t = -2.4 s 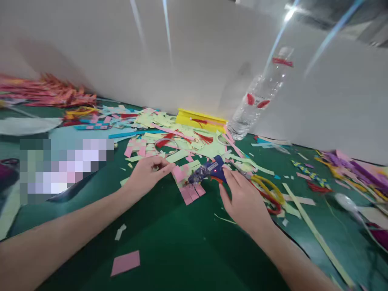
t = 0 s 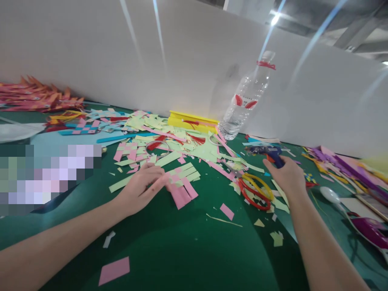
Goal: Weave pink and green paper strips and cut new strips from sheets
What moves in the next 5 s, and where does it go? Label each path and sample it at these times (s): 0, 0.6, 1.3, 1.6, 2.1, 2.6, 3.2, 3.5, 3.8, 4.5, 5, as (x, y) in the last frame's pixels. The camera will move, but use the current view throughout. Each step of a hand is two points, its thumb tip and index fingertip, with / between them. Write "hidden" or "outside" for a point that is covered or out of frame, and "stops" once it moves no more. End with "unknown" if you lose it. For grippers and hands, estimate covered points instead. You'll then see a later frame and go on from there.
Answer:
blue hot glue gun: (269, 152) (266, 158) (259, 158) stops
red and yellow scissors: (246, 183) (246, 183) (246, 183) (245, 182) (250, 183) (222, 187) (205, 192) (205, 192) (205, 193) (209, 195) (210, 190)
left hand: (168, 176)/(170, 192) (160, 160)/(160, 176) (159, 159)/(158, 174) (157, 158)/(157, 174) (159, 160)/(158, 176) (166, 171)/(165, 172) (166, 173)/(169, 176) stops
right hand: (264, 159)/(277, 157) (264, 162)/(274, 167) (255, 170)/(260, 174) (244, 187)/(253, 185) (252, 187)/(260, 183) (229, 197)/(228, 182) (214, 200)/(212, 185) (215, 199)/(212, 186) (215, 201)/(212, 187) (222, 202)/(215, 187) (223, 199)/(218, 183)

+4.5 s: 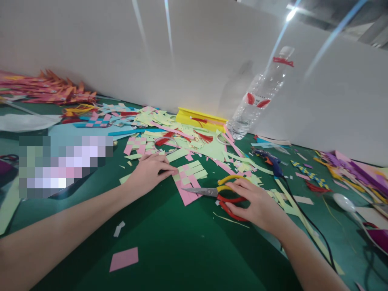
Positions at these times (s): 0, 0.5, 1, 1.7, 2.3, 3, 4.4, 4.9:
red and yellow scissors: (221, 193) (222, 188) (215, 187) (223, 186) (221, 189) (214, 187) (226, 183) (226, 188)
right hand: (229, 201)/(222, 186) (231, 198)/(225, 182) (223, 193)/(217, 180) (231, 194)/(225, 179) (231, 197)/(223, 183) (222, 194)/(214, 180) (233, 190)/(228, 176) (235, 197)/(228, 183)

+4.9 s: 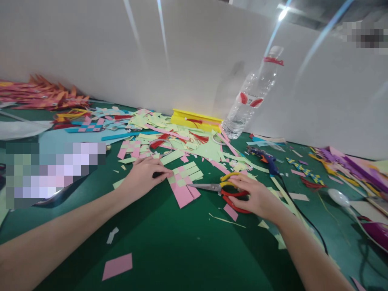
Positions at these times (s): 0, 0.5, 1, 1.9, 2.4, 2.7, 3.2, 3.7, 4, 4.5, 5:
red and yellow scissors: (222, 188) (231, 189) (224, 189) (219, 191) (221, 188) (222, 190) (228, 181) (216, 186) (221, 186) (220, 177) (224, 180)
right hand: (231, 197)/(224, 183) (237, 197)/(229, 183) (232, 197)/(225, 182) (228, 199)/(221, 184) (227, 196)/(224, 183) (229, 198)/(225, 187) (231, 190)/(229, 179) (222, 193)/(220, 183) (225, 195)/(224, 184) (222, 185)/(226, 175) (227, 187)/(229, 179)

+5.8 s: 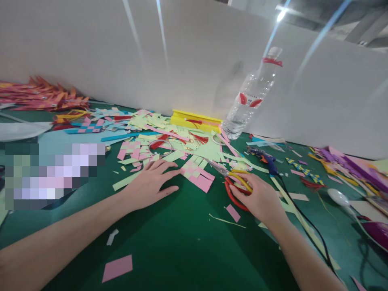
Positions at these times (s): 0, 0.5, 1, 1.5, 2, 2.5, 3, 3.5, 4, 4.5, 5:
red and yellow scissors: (230, 177) (239, 171) (253, 166) (269, 162) (220, 186) (227, 183) (236, 174) (238, 173) (240, 172) (238, 172) (234, 178)
pink and green woven paper piece: (197, 172) (189, 176) (183, 176) (180, 176) (181, 176) (180, 176) (181, 181) (180, 188) (182, 176) (181, 181) (180, 180)
left hand: (177, 186)/(182, 173) (174, 177)/(168, 183) (173, 177)/(163, 179) (168, 171)/(165, 172) (167, 173)/(165, 171) (167, 173)/(165, 171) (171, 174)/(168, 173) (172, 185)/(170, 175) (171, 170)/(166, 169) (167, 174)/(172, 177) (169, 174)/(174, 170)
right hand: (232, 185)/(234, 176) (240, 178)/(246, 174) (254, 168)/(256, 169) (263, 166)/(263, 163) (225, 194)/(223, 183) (231, 190)/(229, 180) (237, 180)/(242, 175) (238, 180)/(244, 174) (240, 178)/(247, 173) (238, 179)/(243, 174) (236, 182)/(240, 176)

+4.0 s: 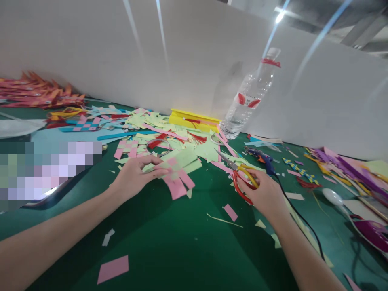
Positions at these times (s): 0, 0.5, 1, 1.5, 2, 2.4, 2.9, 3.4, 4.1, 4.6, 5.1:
red and yellow scissors: (238, 172) (236, 172) (232, 178) (234, 178) (237, 179) stops
left hand: (169, 170)/(164, 169) (164, 174)/(170, 177) (166, 174)/(172, 169) (168, 177)/(171, 176) (168, 178)/(169, 177) (169, 178)/(172, 177) (170, 178)/(171, 179) (169, 178)/(172, 179) (171, 187)/(186, 187) (171, 190)/(188, 187) (173, 192)/(191, 188)
right hand: (238, 178)/(245, 173) (236, 179)/(241, 174) (234, 182)/(238, 176) (236, 183)/(240, 175) (213, 194)/(208, 187) (190, 200)/(186, 188) (189, 192)/(187, 180) (191, 189)/(187, 179) (197, 182)/(189, 172) (193, 188)/(187, 173) (189, 195)/(185, 175)

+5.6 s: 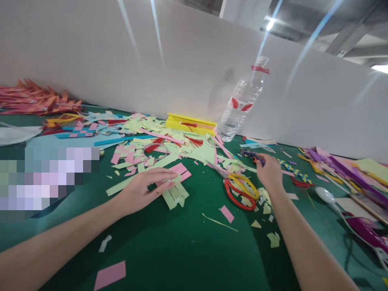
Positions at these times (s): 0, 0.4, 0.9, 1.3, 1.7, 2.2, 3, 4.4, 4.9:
blue hot glue gun: (256, 157) (257, 157) (257, 145) (218, 164) (207, 170) (202, 172) (201, 171) (208, 168) (256, 149)
left hand: (170, 183)/(180, 180) (170, 179)/(174, 177) (171, 181)/(173, 177) (167, 177)/(173, 176) (166, 176)/(172, 175) (166, 176)/(174, 177) (166, 178)/(175, 178) (166, 177)/(175, 179) (169, 186)/(181, 184)
right hand: (257, 160)/(256, 155) (261, 163)/(263, 165) (262, 154)/(264, 151) (217, 176)/(227, 167) (210, 184)/(216, 171) (210, 185)/(213, 172) (211, 184)/(213, 171) (211, 182)/(219, 167) (252, 157)/(263, 156)

